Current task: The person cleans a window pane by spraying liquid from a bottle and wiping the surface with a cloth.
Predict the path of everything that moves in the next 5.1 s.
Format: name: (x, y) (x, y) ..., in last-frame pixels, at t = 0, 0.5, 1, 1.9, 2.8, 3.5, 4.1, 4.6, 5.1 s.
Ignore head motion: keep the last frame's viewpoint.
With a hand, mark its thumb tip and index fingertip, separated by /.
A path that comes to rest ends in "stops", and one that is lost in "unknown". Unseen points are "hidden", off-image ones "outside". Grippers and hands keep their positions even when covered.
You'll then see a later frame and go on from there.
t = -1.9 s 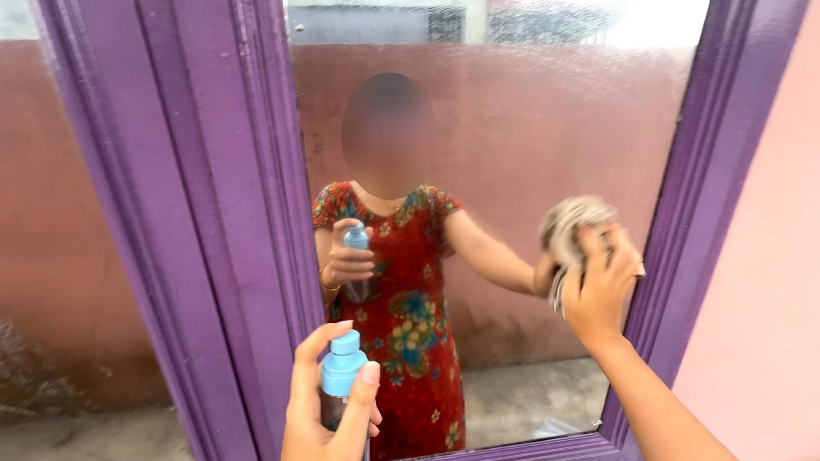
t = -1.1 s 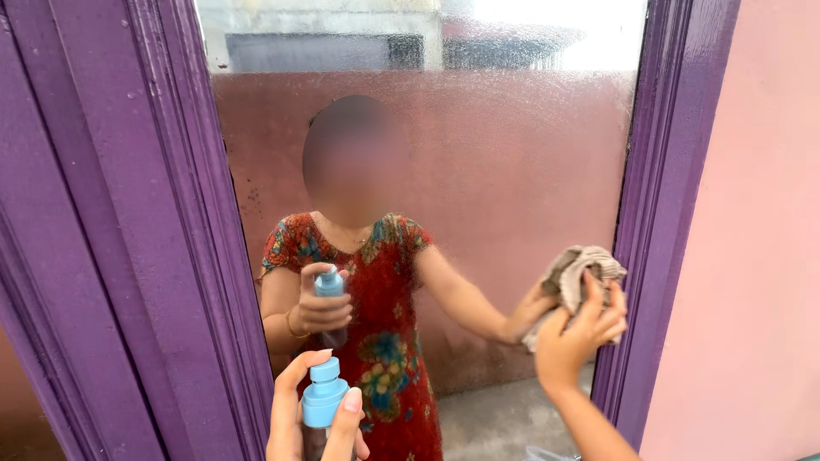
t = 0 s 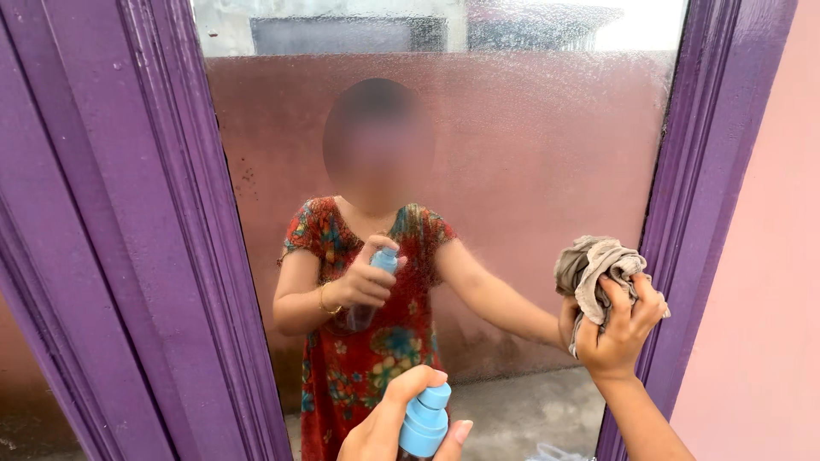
clear spray bottle with blue cap: (419, 446) (392, 450) outside outside outside outside outside outside outside
crumpled beige cloth: (607, 280) (609, 285) (587, 395) outside (575, 330) (413, 311) (381, 396) outside outside
left hand: (464, 425)/(435, 368) (433, 416)/(398, 378) (322, 445)/(295, 413) outside outside outside outside outside outside
right hand: (596, 305)/(608, 277) (596, 308)/(610, 282) (570, 411)/(593, 392) outside (554, 345)/(596, 326) (403, 324)/(416, 302) (372, 413)/(394, 383) outside outside

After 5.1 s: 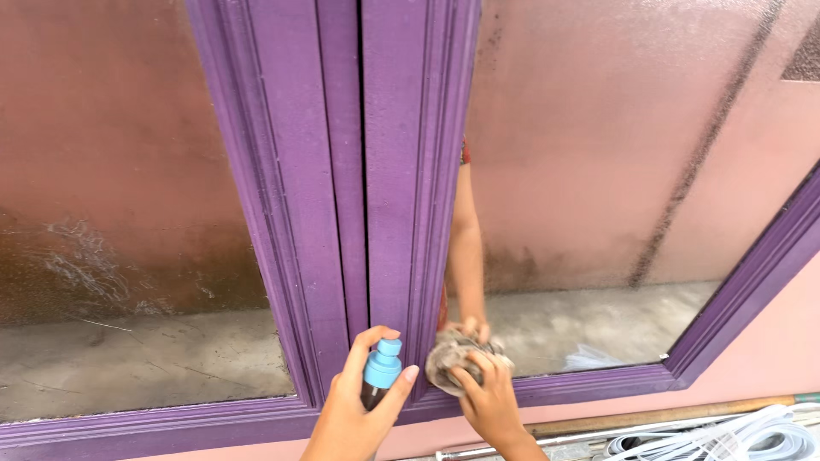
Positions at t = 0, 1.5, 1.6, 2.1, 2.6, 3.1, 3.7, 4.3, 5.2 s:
clear spray bottle with blue cap: (374, 396) (559, 380) (578, 378) (725, 330) (752, 271) (750, 238) (685, 237) (523, 285) (514, 317)
crumpled beige cloth: (466, 361) (650, 321) (699, 290) (671, 312) (813, 172) (809, 177) (811, 177) (643, 301) (669, 154)
left hand: (412, 375)/(396, 335) (595, 348)/(561, 313) (611, 347)/(578, 307) (788, 307)/(755, 256) (816, 245)/(782, 200) (797, 218)/(787, 172) (722, 215)/(714, 176) (551, 278)/(528, 253) (539, 284)/(509, 257)
right hand: (462, 391)/(454, 367) (637, 338)/(643, 315) (680, 305)/(707, 279) (644, 331)/(645, 308) (772, 191)/(804, 164) (766, 196)/(812, 172) (776, 196)/(814, 171) (629, 300)/(635, 289) (655, 190)/(650, 163)

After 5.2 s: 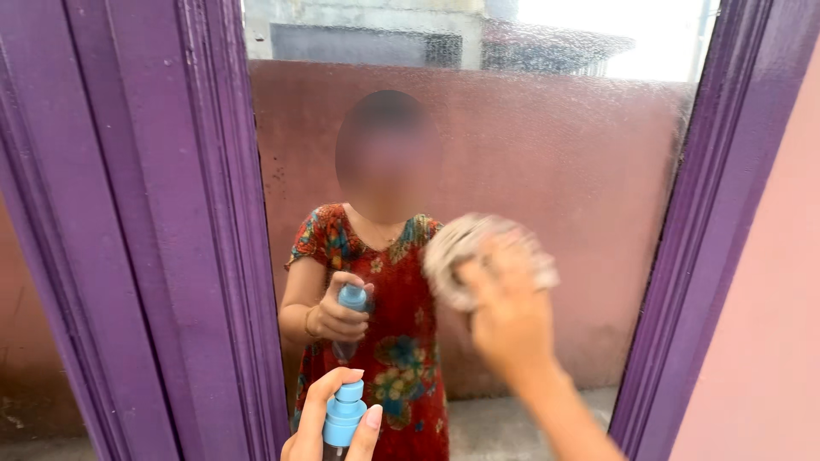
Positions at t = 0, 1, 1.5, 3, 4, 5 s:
clear spray bottle with blue cap: (341, 441) outside outside outside outside outside
crumpled beige cloth: (487, 261) (579, 427) outside outside (513, 388) outside
left hand: (372, 399)/(348, 368) outside/(374, 450) outside outside outside outside
right hand: (483, 296)/(469, 270) (564, 441)/(591, 425) outside outside (496, 424)/(521, 393) outside

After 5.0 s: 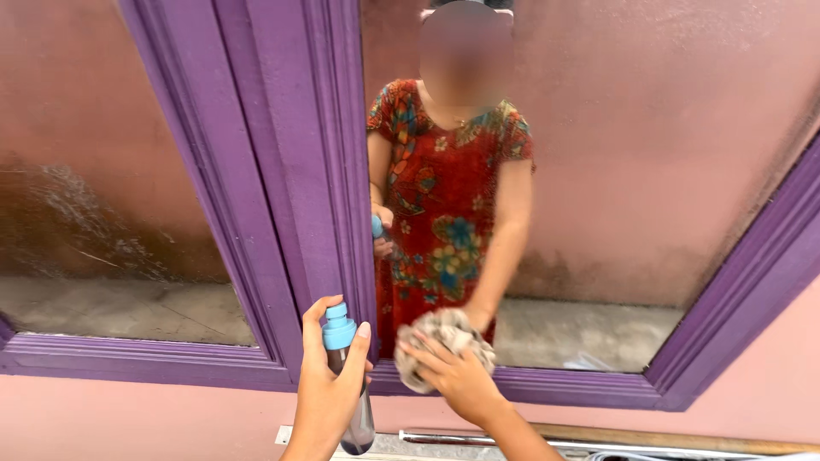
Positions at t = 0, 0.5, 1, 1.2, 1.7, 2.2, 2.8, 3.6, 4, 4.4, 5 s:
clear spray bottle with blue cap: (346, 375) (322, 387) (332, 401) (369, 385) (385, 385) (422, 384) (432, 381) (450, 373) (443, 374) (461, 361) (456, 368)
crumpled beige cloth: (442, 348) (408, 258) (506, 264) (424, 281) (553, 352) (469, 365) (483, 336) (493, 343) (638, 313) (514, 357) (518, 299)
left hand: (367, 329)/(342, 297) (343, 339)/(321, 308) (358, 350)/(335, 321) (390, 339)/(368, 310) (415, 343)/(391, 309) (455, 346)/(435, 309) (467, 346)/(451, 306) (483, 339)/(466, 300) (479, 337)/(458, 303) (497, 327)/(478, 290) (489, 332)/(472, 294)
right hand: (440, 378)/(423, 369) (405, 285)/(393, 274) (495, 293)/(490, 278) (421, 304)/(410, 291) (551, 377)/(541, 367) (467, 387)/(452, 377) (488, 364)/(476, 357) (498, 369)/(477, 344) (624, 336)/(662, 309) (511, 375)/(501, 355) (517, 329)/(501, 306)

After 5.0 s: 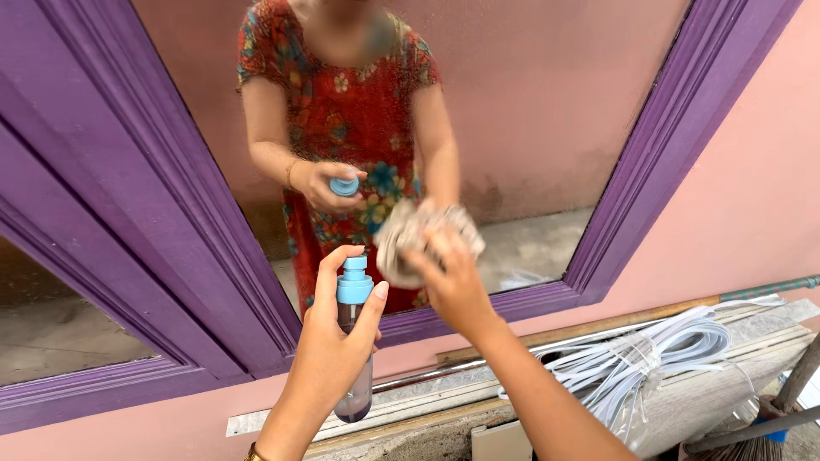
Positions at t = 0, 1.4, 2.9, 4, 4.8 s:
clear spray bottle with blue cap: (354, 337) (103, 361) hidden hidden hidden
crumpled beige cloth: (427, 241) (319, 285) outside outside outside
left hand: (384, 290)/(363, 250) (132, 313)/(104, 279) unknown
right hand: (431, 271)/(409, 253) (315, 314)/(291, 304) unknown

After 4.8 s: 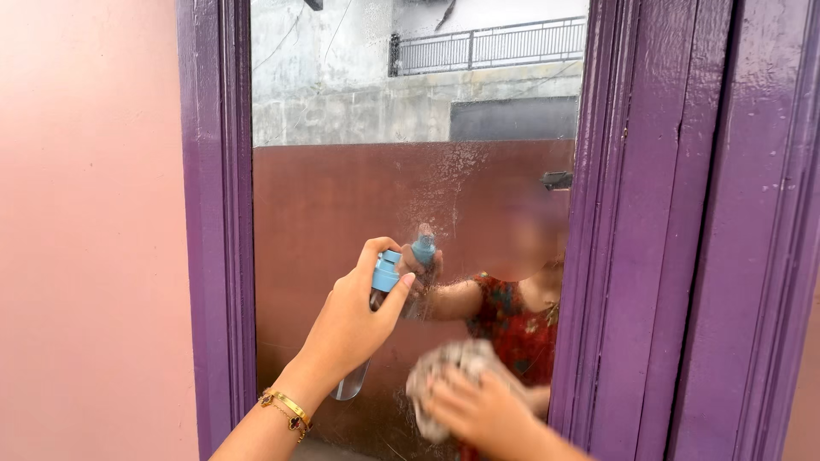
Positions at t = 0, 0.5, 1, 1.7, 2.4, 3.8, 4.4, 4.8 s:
clear spray bottle with blue cap: (368, 323) (354, 344) (364, 443) outside outside outside outside outside
crumpled beige cloth: (460, 383) (434, 314) (534, 219) (526, 325) (502, 412) outside (500, 450) outside
left hand: (408, 276)/(394, 248) (384, 289)/(365, 265) (380, 381)/(353, 355) outside/(395, 460) outside outside outside outside
right hand: (446, 410)/(426, 390) (430, 348)/(413, 325) (522, 251)/(502, 233) (509, 355)/(491, 338) (485, 432)/(472, 420) outside outside/(466, 450) outside

